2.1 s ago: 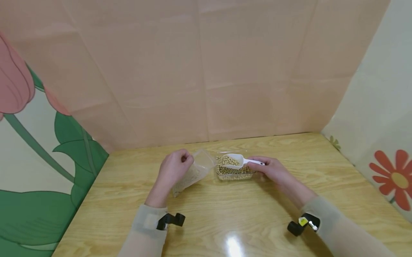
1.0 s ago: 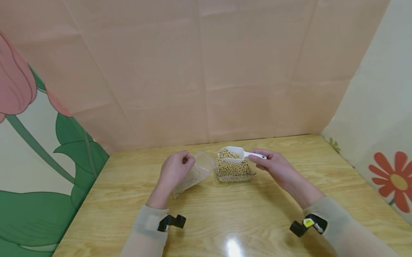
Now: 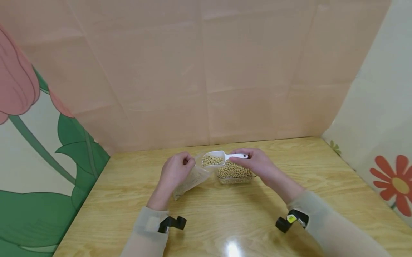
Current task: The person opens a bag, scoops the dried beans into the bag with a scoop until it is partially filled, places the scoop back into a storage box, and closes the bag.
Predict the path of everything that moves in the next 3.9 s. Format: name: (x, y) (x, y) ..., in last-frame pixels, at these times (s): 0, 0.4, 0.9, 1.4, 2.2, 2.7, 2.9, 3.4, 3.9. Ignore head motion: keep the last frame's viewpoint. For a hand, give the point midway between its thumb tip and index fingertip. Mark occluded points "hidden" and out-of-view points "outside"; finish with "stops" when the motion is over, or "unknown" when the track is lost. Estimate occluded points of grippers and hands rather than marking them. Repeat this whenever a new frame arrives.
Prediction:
white plastic scoop: (220, 158) (217, 159) (216, 158) (223, 153) (248, 154) (251, 156) (251, 156) (249, 158) (247, 161)
right hand: (237, 158) (233, 158) (230, 158) (239, 154) (263, 153) (264, 155) (263, 155) (261, 156) (259, 158)

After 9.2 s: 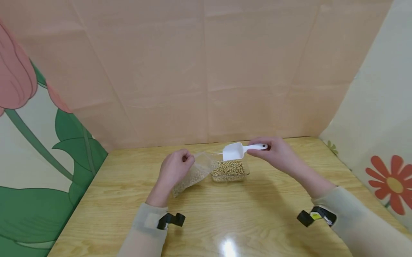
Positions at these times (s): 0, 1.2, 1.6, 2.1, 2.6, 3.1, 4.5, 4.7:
white plastic scoop: (239, 150) (241, 165) (238, 167) (231, 168) (228, 168) (229, 166) (227, 156) (222, 157)
right hand: (255, 150) (252, 162) (250, 164) (246, 167) (243, 168) (244, 166) (246, 157) (240, 157)

